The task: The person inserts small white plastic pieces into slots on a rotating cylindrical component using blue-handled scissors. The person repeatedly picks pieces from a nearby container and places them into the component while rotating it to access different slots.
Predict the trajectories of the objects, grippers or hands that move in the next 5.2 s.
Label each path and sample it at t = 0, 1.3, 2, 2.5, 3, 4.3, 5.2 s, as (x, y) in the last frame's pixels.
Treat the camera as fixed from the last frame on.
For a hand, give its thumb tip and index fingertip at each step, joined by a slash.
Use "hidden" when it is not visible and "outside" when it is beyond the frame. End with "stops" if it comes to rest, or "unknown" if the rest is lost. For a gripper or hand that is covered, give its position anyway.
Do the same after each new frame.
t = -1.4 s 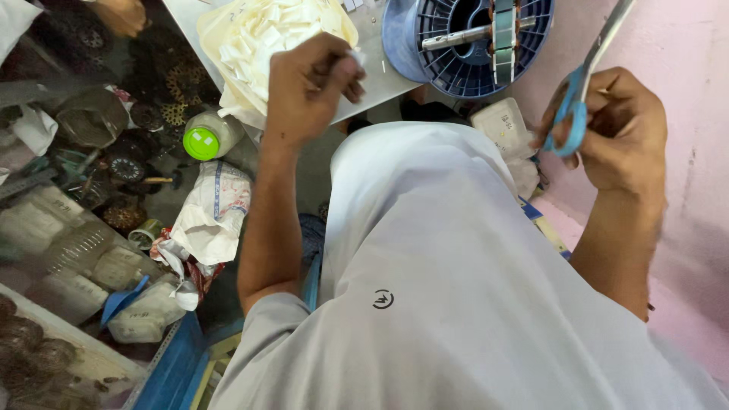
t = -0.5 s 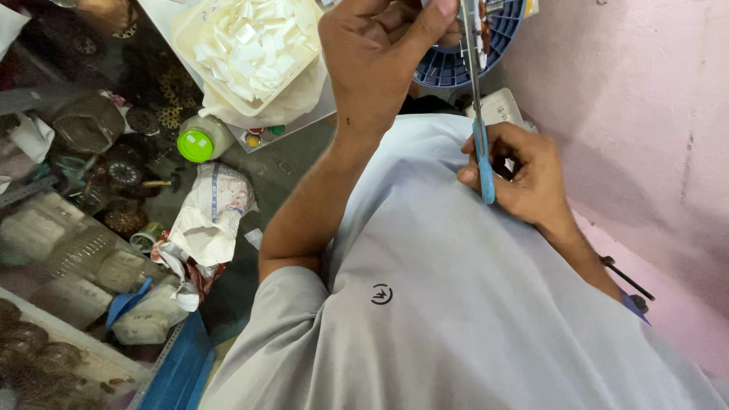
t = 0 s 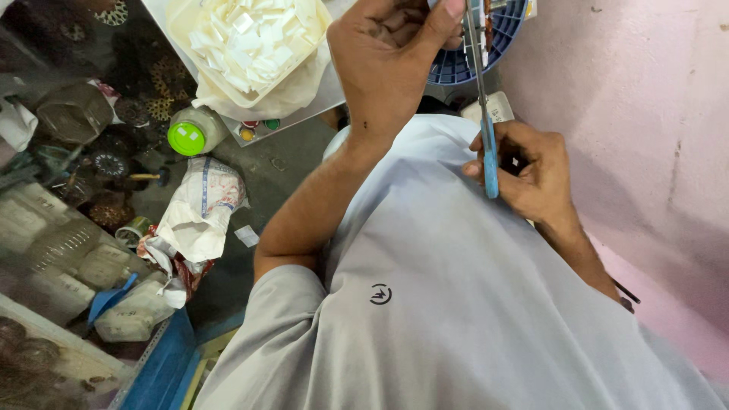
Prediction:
blue-handled scissors: (483, 100) (506, 53) stops
slotted motor stator with shaft: (480, 23) (480, 23) (480, 23) (467, 26) (466, 16) (473, 21) (465, 22)
small white plastic piece: (453, 3) (494, 65) (487, 66) (483, 21) (491, 19) (487, 81) (483, 21)
left hand: (451, 3)/(448, 5) (487, 74)/(476, 60) (476, 79)/(476, 69) (495, 78)/outside (484, 64)/outside (475, 95)/(477, 84) (462, 45)/(453, 17)
right hand: (465, 169)/(479, 154) (509, 65)/(521, 57) (492, 69)/(501, 49) (511, 25)/(497, 14) (507, 24)/(503, 13) (492, 83)/(501, 64) (490, 30)/(491, 14)

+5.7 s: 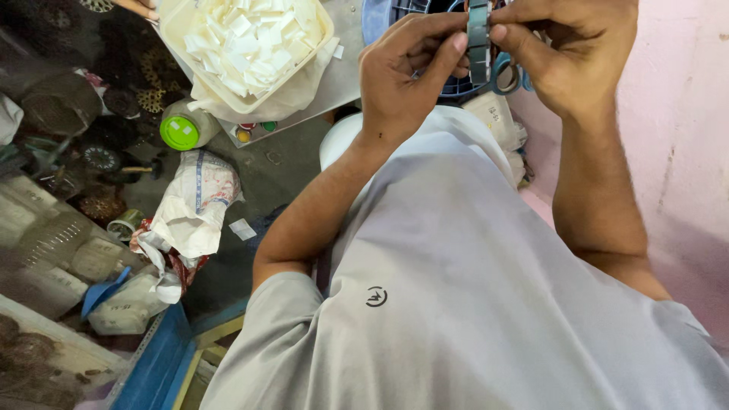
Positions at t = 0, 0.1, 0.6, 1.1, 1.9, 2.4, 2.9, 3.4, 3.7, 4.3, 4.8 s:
blue-handled scissors: (510, 66) (510, 66) (529, 15) (531, 35) hidden hidden (486, 113) (483, 109) (486, 109) (528, 25) (525, 3)
small white plastic piece: hidden hidden hidden hidden hidden hidden (419, 31) (445, 12) (448, 17) (455, 57) (480, 78)
left hand: (459, 37)/(465, 17) (461, 34)/(463, 14) (295, 34)/(279, 11) (291, 24)/(277, 29) (245, 8)/(242, 20) (227, 16)/(222, 7) (421, 36)/(419, 17) (449, 18)/outside (456, 20)/outside (465, 77)/(455, 38) (468, 84)/(467, 69)
right hand: (496, 21)/(504, 11) (502, 26)/(501, 14) (525, 57)/(545, 42) (526, 78)/(541, 58) (561, 123)/(568, 100) (571, 162)/(566, 123) (471, 188)/(469, 157) (469, 181)/(476, 156) (469, 177)/(479, 157) (519, 68)/(545, 40) (490, 81)/(501, 69)

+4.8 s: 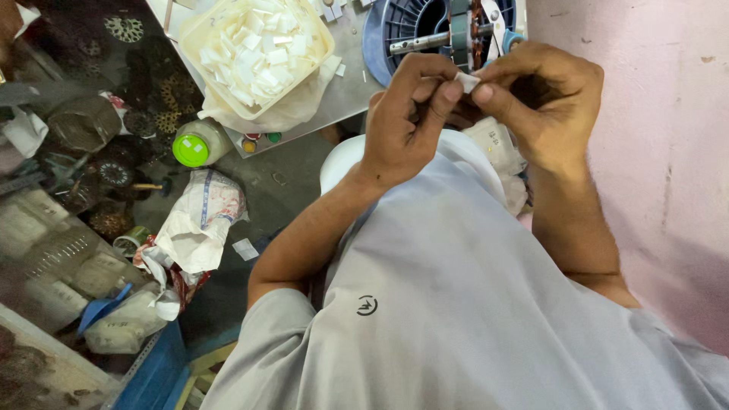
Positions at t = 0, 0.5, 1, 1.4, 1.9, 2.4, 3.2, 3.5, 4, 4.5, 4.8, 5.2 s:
blue-handled scissors: (497, 20) (497, 20) (497, 20) (497, 20) (497, 20) (497, 20) (514, 26) (527, 38) (539, 63) (559, 94) (494, 107) (478, 116)
slotted motor stator with shaft: (462, 34) (462, 34) (462, 34) (490, 52) (484, 39) (488, 51) (496, 37) stops
small white plastic piece: (467, 82) (488, 89) (494, 81) (503, 39) (500, 47) (501, 55) hidden hidden hidden hidden hidden hidden
small white plastic piece: hidden hidden hidden hidden hidden hidden hidden hidden hidden (368, 30) (444, 20) (445, 33)
left hand: (455, 86)/(454, 74) (480, 97)/(478, 81) (483, 84)/(488, 76) (504, 104)/outside (494, 111)/(480, 7) (470, 62)/(480, 47) (410, 38)/(401, 10) (308, 64)/(298, 49) (298, 66)/(291, 63) (369, 40)/(370, 30) (454, 36)/(452, 2) (457, 38)/(443, 6)
right hand: (476, 85)/(487, 74) (496, 99)/(505, 88) (500, 77)/(508, 61) (512, 42)/(515, 37) (504, 51)/(508, 39) (506, 50)/(515, 48) (529, 56)/(532, 47) (522, 94)/(545, 71) (530, 110)/(548, 98) (525, 156)/(529, 133) (484, 192)/(482, 160) (473, 192)/(476, 164)

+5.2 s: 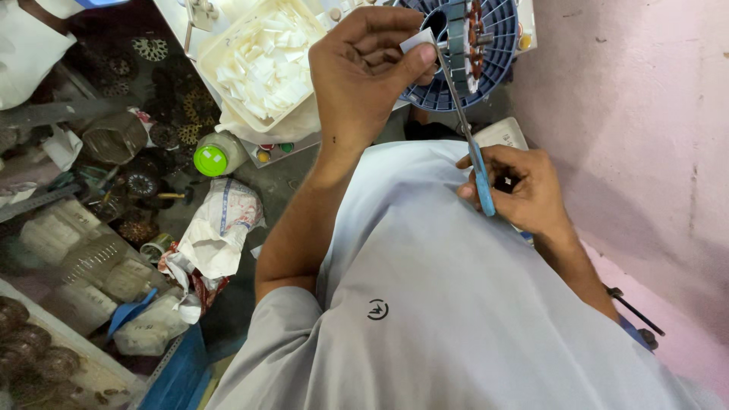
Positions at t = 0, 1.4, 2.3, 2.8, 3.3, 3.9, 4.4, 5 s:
blue-handled scissors: (462, 120) (511, 21) (511, 21) (511, 21) (511, 21) (511, 21) (511, 21) (522, 27)
slotted motor stator with shaft: (460, 43) (460, 43) (460, 43) (479, 54) (475, 57) (481, 50) (485, 49) (477, 55)
small white plastic piece: (418, 42) (461, 106) (494, 118) (503, 49) (487, 55) (494, 56) (495, 56) hidden
left hand: (429, 47)/(416, 17) (463, 114)/(463, 97) (479, 125)/(484, 114) (493, 121)/outside (498, 111)/outside (467, 67)/(473, 53) (467, 69)/(474, 52) (379, 55)/(377, 45)
right hand: (460, 193)/(464, 167) (479, 108)/(488, 86) (492, 125)/(504, 117) (509, 59)/(521, 37) (501, 59)/(497, 46) (498, 52)/(506, 41) (498, 55)/(506, 46) (531, 63)/(537, 54)

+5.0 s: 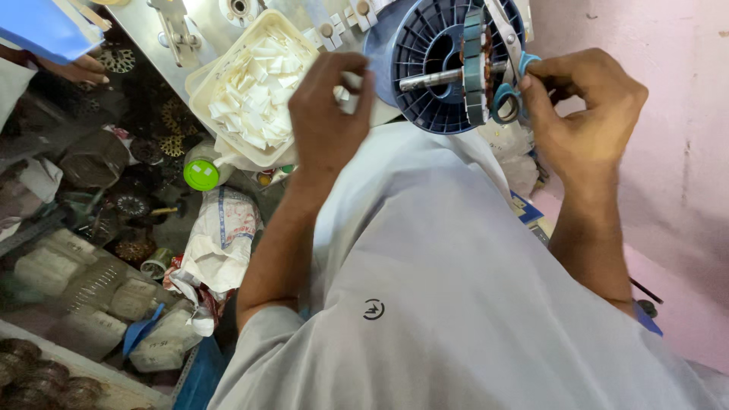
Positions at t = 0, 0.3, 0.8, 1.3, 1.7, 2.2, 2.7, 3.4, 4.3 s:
blue-handled scissors: (513, 46) (521, 48) (567, 95) (483, 150) (489, 156) (499, 145) (502, 76) (493, 122) (493, 122)
small white plastic piece: hidden hidden (305, 105) (443, 91) (446, 90) (442, 99) (451, 124) (488, 131) (505, 159)
left hand: (366, 78)/(363, 69) (303, 98)/(289, 94) (299, 101)/(267, 86) (446, 96)/(436, 78) (449, 100)/(444, 80) (449, 109)/(439, 84) (439, 131)/(447, 117) (478, 132)/(466, 122) (494, 163)/(491, 156)
right hand: (523, 80)/(529, 72) (516, 108)/(539, 79) (539, 156)/(553, 129) (476, 225)/(479, 194) (479, 224)/(485, 192) (492, 213)/(500, 182) (513, 103)/(516, 87) (501, 135)/(502, 111) (511, 160)/(520, 154)

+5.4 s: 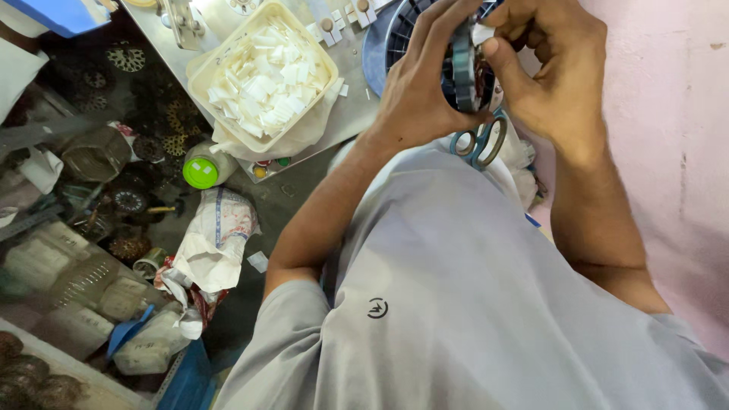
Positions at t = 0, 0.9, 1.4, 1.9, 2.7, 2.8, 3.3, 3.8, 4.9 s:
blue-handled scissors: (492, 108) (492, 108) (492, 108) (492, 108) (509, 91) (516, 89) (586, 133) (474, 120) (494, 63)
slotted motor stator with shaft: (465, 66) (459, 51) (460, 52) (471, 53) stops
small white plastic piece: (482, 34) (476, 46) (477, 55) hidden hidden hidden hidden hidden hidden
small white plastic piece: hidden hidden hidden hidden (295, 84) (293, 88) (359, 42) (436, 48) (453, 82)
left hand: (487, 112)/(467, 4) (448, 60)/(452, 41) (453, 63)/(454, 45) (321, 73)/(311, 59) (291, 84)/(278, 89) (296, 86)/(279, 91) (354, 50)/(344, 30) (444, 56)/(432, 36) (446, 86)/(454, 72)
right hand: (492, 42)/(499, 33) (482, 36)/(489, 25) (478, 53)/(490, 40) (512, 121)/(523, 112) (489, 132)/(517, 123) (502, 137)/(517, 125) (534, 195)/(527, 167) (470, 193)/(474, 169) (483, 97)/(491, 71)

